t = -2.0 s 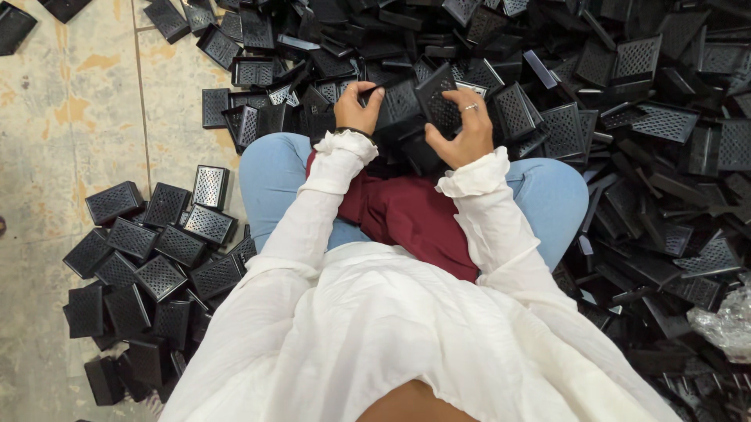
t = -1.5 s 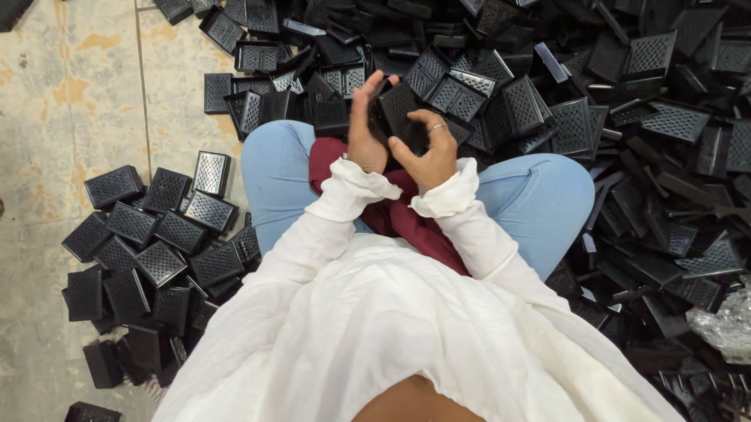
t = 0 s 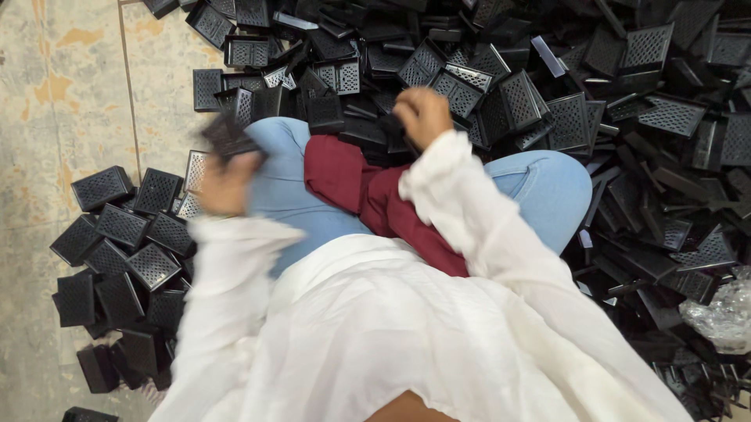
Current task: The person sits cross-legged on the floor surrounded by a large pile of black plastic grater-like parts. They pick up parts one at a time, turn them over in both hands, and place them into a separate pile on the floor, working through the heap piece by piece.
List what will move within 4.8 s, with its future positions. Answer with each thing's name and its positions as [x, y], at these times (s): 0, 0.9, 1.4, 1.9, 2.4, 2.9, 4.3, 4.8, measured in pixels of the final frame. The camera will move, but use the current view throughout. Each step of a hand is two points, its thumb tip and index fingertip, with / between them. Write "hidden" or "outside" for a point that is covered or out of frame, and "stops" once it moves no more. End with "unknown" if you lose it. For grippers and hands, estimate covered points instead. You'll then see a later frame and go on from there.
black plastic case tray: [397, 124] [327, 155] [306, 163] [344, 151] [341, 151] [370, 157] [369, 135] [382, 133]
black perforated plastic case half: hidden hidden [437, 161] [448, 156] [424, 138] [408, 150] [381, 139] [387, 135]
left hand: [253, 163]/[234, 156] [320, 134]/[322, 110] [298, 139]/[295, 122] [346, 121]/[349, 107] [350, 116]/[353, 112] [390, 115]/[390, 127] [360, 103]/[371, 88] [355, 110]/[374, 117]
right hand: [393, 112]/[397, 100] [405, 163]/[404, 145] [435, 170]/[441, 147] [436, 157]/[437, 140] [435, 135]/[442, 124] [408, 117]/[417, 102] [400, 147]/[394, 133] [405, 148]/[405, 128]

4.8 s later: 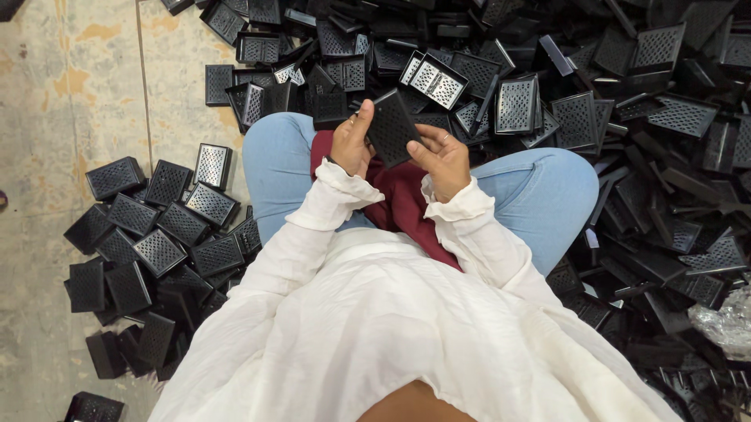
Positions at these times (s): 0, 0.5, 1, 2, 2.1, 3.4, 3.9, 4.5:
black plastic case tray: [388, 130] [170, 204] hidden hidden hidden hidden hidden hidden
black perforated plastic case half: [393, 128] [175, 200] [147, 293] [147, 293] [147, 293] [147, 293] [147, 293] hidden
black plastic case tray: hidden [421, 121] [343, 132] [398, 139] [391, 148] [393, 147] [382, 128] [139, 231]
black perforated plastic case half: hidden hidden hidden [423, 129] [414, 135] [402, 137] [389, 126] [144, 228]
left hand: [362, 107]/[381, 114] [178, 188]/[152, 191] [300, 152]/[286, 119] [408, 89]/[416, 101] [398, 91]/[409, 105] [364, 100]/[409, 100] [374, 92]/[384, 79] [155, 241]/[133, 248]
right hand: [411, 145]/[412, 126] [427, 99]/[432, 84] [364, 157]/[371, 149] [411, 151]/[422, 128] [409, 160]/[415, 134] [395, 153]/[408, 122] [418, 142]/[414, 125] [478, 111]/[521, 75]

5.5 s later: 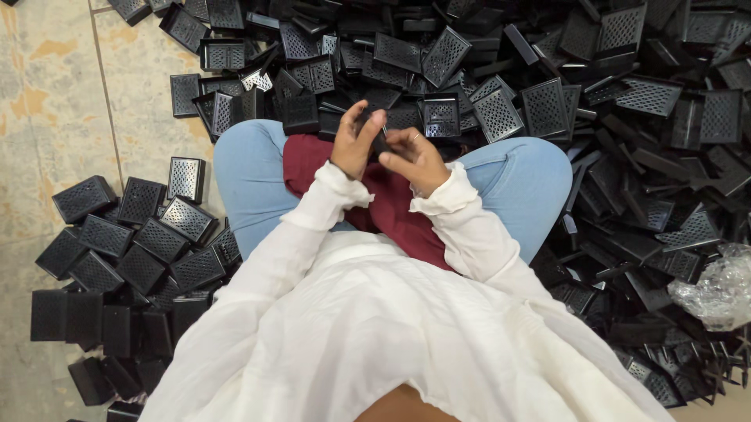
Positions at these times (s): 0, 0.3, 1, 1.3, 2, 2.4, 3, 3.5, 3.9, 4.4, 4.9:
black plastic case tray: [368, 131] [367, 134] [428, 106] [390, 119] [351, 125] [367, 129] [363, 129] [361, 131] [364, 119] [362, 130] [370, 131]
black perforated plastic case half: [385, 141] [406, 123] [504, 83] [401, 131] [397, 116] [377, 126] [374, 128] [381, 122] [373, 120] [377, 122] [378, 127]
left hand: [377, 120]/[370, 104] [389, 135]/[360, 107] [430, 122]/[428, 106] [379, 96]/[376, 86] [314, 91]/[347, 78] [326, 94]/[371, 79] [361, 113]/[368, 90] [320, 96]/[362, 82] [377, 116]/[378, 94] [319, 95]/[363, 80] [332, 99]/[370, 84]
right hand: [383, 161]/[389, 140] [405, 156]/[426, 132] [493, 108]/[507, 90] [420, 136]/[417, 119] [388, 151]/[402, 119] [373, 162]/[386, 129] [373, 169]/[387, 131] [384, 140]/[392, 114] [381, 152]/[382, 109] [374, 150]/[383, 110] [372, 157]/[383, 120]

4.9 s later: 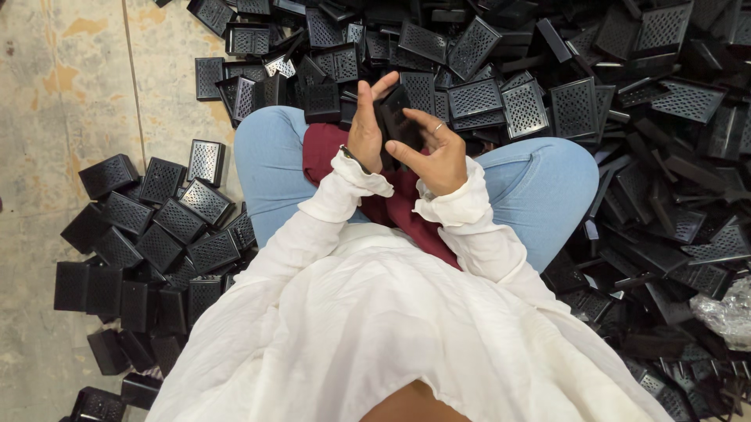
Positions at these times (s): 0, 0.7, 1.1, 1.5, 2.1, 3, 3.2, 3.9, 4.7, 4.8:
black plastic case tray: [391, 123] [380, 129] [363, 131] [152, 242] hidden hidden hidden hidden hidden hidden
black perforated plastic case half: [399, 120] [386, 129] [367, 128] [156, 238] hidden hidden hidden hidden hidden hidden
black perforated plastic case half: hidden hidden hidden [414, 92] [462, 97] [468, 99] [461, 97] [408, 105] [390, 117] [389, 109]
black plastic case tray: hidden hidden hidden hidden hidden [349, 44] [357, 36] [396, 111] [383, 114] [384, 111]
left hand: [354, 88]/[394, 75] [376, 107]/[381, 79] [358, 134]/[357, 130] [161, 234]/[140, 246] [619, 346]/[655, 347] [349, 66]/[349, 44] [371, 37]/[359, 29] [364, 70]/[401, 60] [381, 89]/[391, 77] [380, 100]/[383, 93]
right hand: [391, 150]/[404, 112] [403, 141]/[401, 117] [388, 153]/[390, 133] [398, 108]/[427, 79] [448, 114]/[472, 86] [452, 113]/[477, 84] [441, 111]/[464, 78] [399, 137]/[414, 99] [410, 132]/[409, 114] [402, 137]/[403, 119]

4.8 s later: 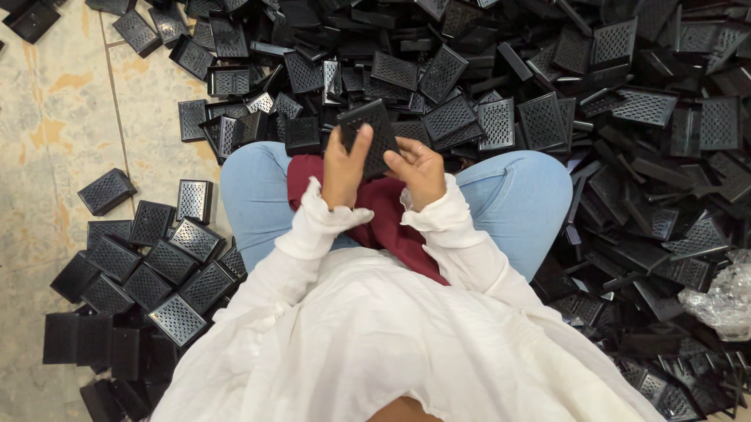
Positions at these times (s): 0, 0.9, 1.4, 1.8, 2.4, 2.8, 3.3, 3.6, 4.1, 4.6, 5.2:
black perforated plastic case half: hidden [433, 67] [446, 116] [391, 140] [371, 137] [380, 146] [371, 145] [362, 139] [122, 311] hidden hidden
black plastic case tray: hidden [408, 134] [404, 131] [359, 144] [362, 146] [372, 144] [364, 148] [358, 142] [118, 315] hidden hidden
left hand: [359, 128]/[362, 121] [315, 141]/[303, 116] [382, 146]/[382, 136] [340, 122]/[345, 109] [317, 104]/[367, 98] [376, 118]/[369, 104] [367, 133]/[367, 100] [363, 151]/[356, 142] [138, 299]/[105, 318] [231, 205]/[182, 182] [223, 187]/[167, 179]
right hand: [384, 161]/[383, 143] [422, 92]/[442, 73] [432, 124]/[443, 106] [380, 162]/[395, 143] [368, 164]/[378, 138] [374, 167]/[380, 138] [395, 157]/[387, 143] [386, 162]/[387, 144] [316, 134]/[319, 109] [327, 144]/[321, 132] [329, 147]/[324, 138]

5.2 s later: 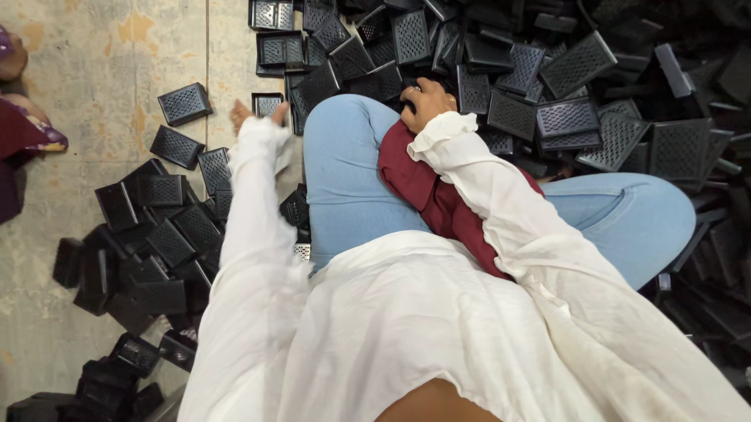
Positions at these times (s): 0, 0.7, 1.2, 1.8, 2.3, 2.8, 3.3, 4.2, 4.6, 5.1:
black plastic case tray: hidden hidden hidden [490, 44] [385, 126] [383, 140] [406, 130] [455, 121] [457, 118] [396, 133]
black perforated plastic case half: hidden hidden hidden hidden hidden hidden [497, 87] [471, 120] [466, 123] [401, 130]
left hand: [289, 126]/[237, 103] [304, 104]/[305, 101] [348, 88]/[346, 87] [497, 64]/[483, 22] [362, 97]/[383, 65] [357, 99]/[374, 98] [396, 102]/[399, 90] [426, 72]/[475, 69] [463, 102]/[465, 78] [388, 111]/[372, 106]
right hand: [408, 111]/[405, 100] [331, 100]/[315, 94] [362, 93]/[357, 72] [500, 102]/[508, 81] [520, 130]/[535, 102] [481, 160]/[488, 139] [500, 100]/[511, 80] [463, 159]/[481, 120] [455, 162]/[474, 125] [458, 148]/[459, 132]

